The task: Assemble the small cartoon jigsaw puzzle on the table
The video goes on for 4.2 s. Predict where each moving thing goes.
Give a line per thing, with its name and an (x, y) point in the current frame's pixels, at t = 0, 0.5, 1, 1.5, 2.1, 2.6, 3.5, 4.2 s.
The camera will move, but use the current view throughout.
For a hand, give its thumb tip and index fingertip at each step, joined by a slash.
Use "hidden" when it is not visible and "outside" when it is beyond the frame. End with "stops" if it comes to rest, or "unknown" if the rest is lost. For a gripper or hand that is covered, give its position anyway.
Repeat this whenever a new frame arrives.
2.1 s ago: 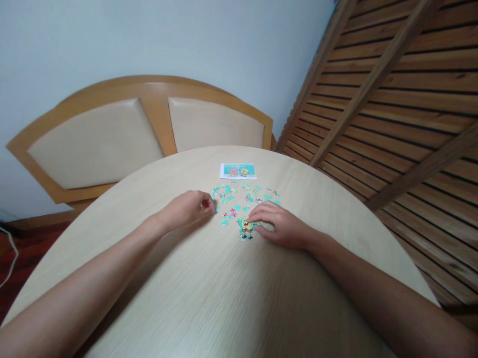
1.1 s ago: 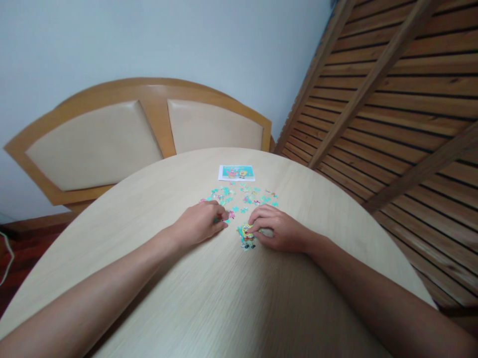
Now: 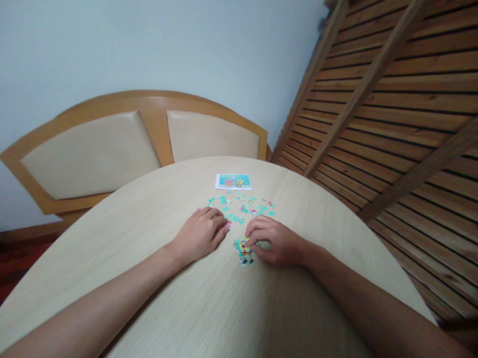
pink puzzle piece: (228, 226) (228, 226) (229, 229) (232, 228) (239, 224) stops
teal, white and pink puzzle piece: hidden hidden hidden (224, 224) (224, 229) (224, 233) (229, 246) (233, 248)
left hand: (229, 227)/(228, 226) (223, 225)/(223, 227) (222, 226)/(226, 225) (220, 226)/(226, 222) (229, 234)/(232, 234) (222, 235)/(228, 228) (229, 245)/(230, 246) (232, 250)/(234, 246)
right hand: (252, 247)/(246, 250) (250, 233)/(243, 220) (244, 253)/(228, 231) (244, 258)/(230, 234) (246, 258)/(237, 233) (249, 255)/(241, 234) stops

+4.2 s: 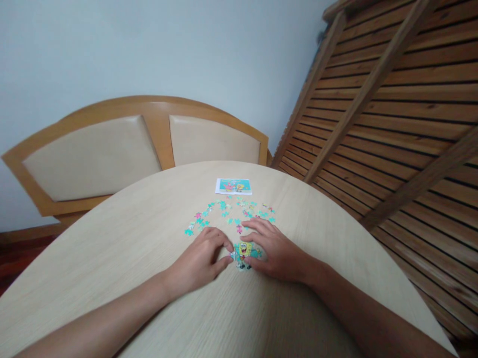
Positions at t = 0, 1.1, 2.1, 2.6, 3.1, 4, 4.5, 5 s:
right hand: (246, 260)/(240, 242) (245, 262)/(238, 246) (246, 260)/(239, 249) stops

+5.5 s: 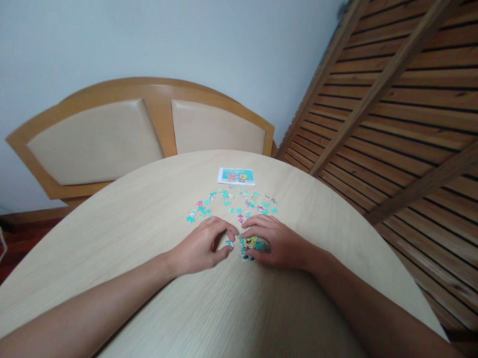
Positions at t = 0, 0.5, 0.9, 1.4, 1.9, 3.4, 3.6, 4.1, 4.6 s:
teal and white puzzle piece: hidden hidden hidden hidden hidden (259, 217) (258, 218) (251, 218) (251, 228)
left hand: (231, 247)/(236, 241) (226, 250)/(237, 243) (235, 247)/(236, 237) (235, 247)/(235, 240) (212, 210)/(213, 197) (230, 239)/(235, 223) (230, 239)/(235, 223) (223, 224)/(228, 214) (226, 229)/(230, 221)
right hand: (249, 252)/(241, 240) (249, 253)/(241, 240) (248, 253)/(240, 240) (249, 255)/(241, 242) (251, 229)/(246, 220) (260, 219)/(255, 213) (257, 220)/(254, 214) (254, 224)/(250, 218) (252, 230)/(248, 225)

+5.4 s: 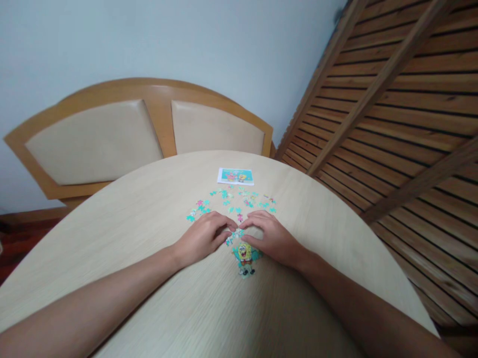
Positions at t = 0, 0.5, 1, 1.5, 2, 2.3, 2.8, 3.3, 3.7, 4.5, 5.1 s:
assembled SpongeBob puzzle section: (245, 259) (245, 259) (245, 259) (245, 259) (245, 259) (245, 259) (245, 259) (244, 278) stops
teal, white and pink puzzle piece: (229, 241) (229, 241) (228, 241) (227, 242) (227, 242) (227, 242) (227, 242) (232, 239) (239, 244) stops
left hand: (229, 232)/(237, 230) (231, 233)/(237, 230) (237, 243)/(246, 237) (216, 215)/(222, 214) (221, 215)/(226, 209) (228, 247)/(241, 244) (225, 241)/(232, 236) (228, 242)/(233, 241) (235, 244)/(236, 242) stops
right hand: (242, 237)/(240, 229) (241, 239)/(237, 239) (253, 220)/(247, 205) (255, 218)/(253, 207) (251, 221)/(243, 204) (256, 222)/(245, 221) (249, 231)/(244, 228) (241, 254)/(248, 247) (245, 256)/(247, 253) (243, 255)/(241, 246) (242, 252)/(238, 245)

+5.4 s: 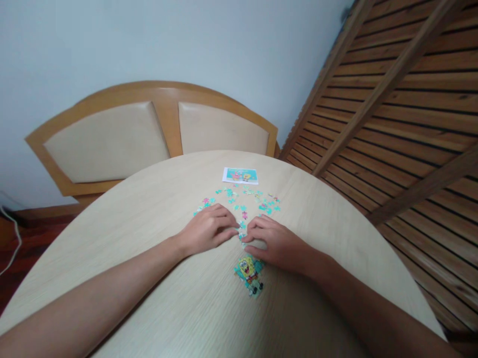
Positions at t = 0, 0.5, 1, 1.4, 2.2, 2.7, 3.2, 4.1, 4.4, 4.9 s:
teal and white puzzle piece: (243, 227) (239, 227) (240, 226) (240, 226) (236, 236) stops
white and teal patterned puzzle piece: hidden (203, 209) (202, 209) (204, 205) (232, 225) (234, 229) stops
left hand: (237, 231)/(240, 230) (201, 198)/(199, 202) (203, 210)/(199, 209) (207, 202)/(205, 202) (232, 220)/(234, 224) (234, 224)/(234, 227) (233, 225)/(232, 229) (233, 227)/(233, 227) (216, 211)/(215, 216) (213, 223)/(212, 221)
right hand: (246, 249)/(244, 246) (247, 251)/(244, 245) (248, 250)/(245, 244) (246, 242)/(240, 219) (244, 253)/(236, 235) (241, 254)/(237, 244) stops

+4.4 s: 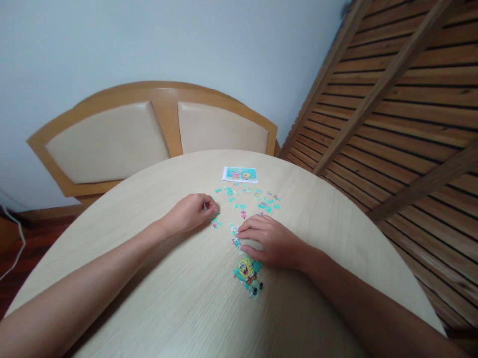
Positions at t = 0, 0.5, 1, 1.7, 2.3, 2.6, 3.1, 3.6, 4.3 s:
teal patterned puzzle piece: hidden (213, 212) (216, 218) (231, 217) (239, 223) (239, 222) (238, 223) (237, 223) (235, 221)
left hand: (216, 210)/(215, 214) (213, 222)/(212, 220) (213, 221)/(215, 220) (230, 213)/(232, 218) (238, 220)/(241, 222) (236, 219)/(240, 221) (237, 220)/(242, 222) (236, 222)/(238, 224) (221, 225)/(222, 223)

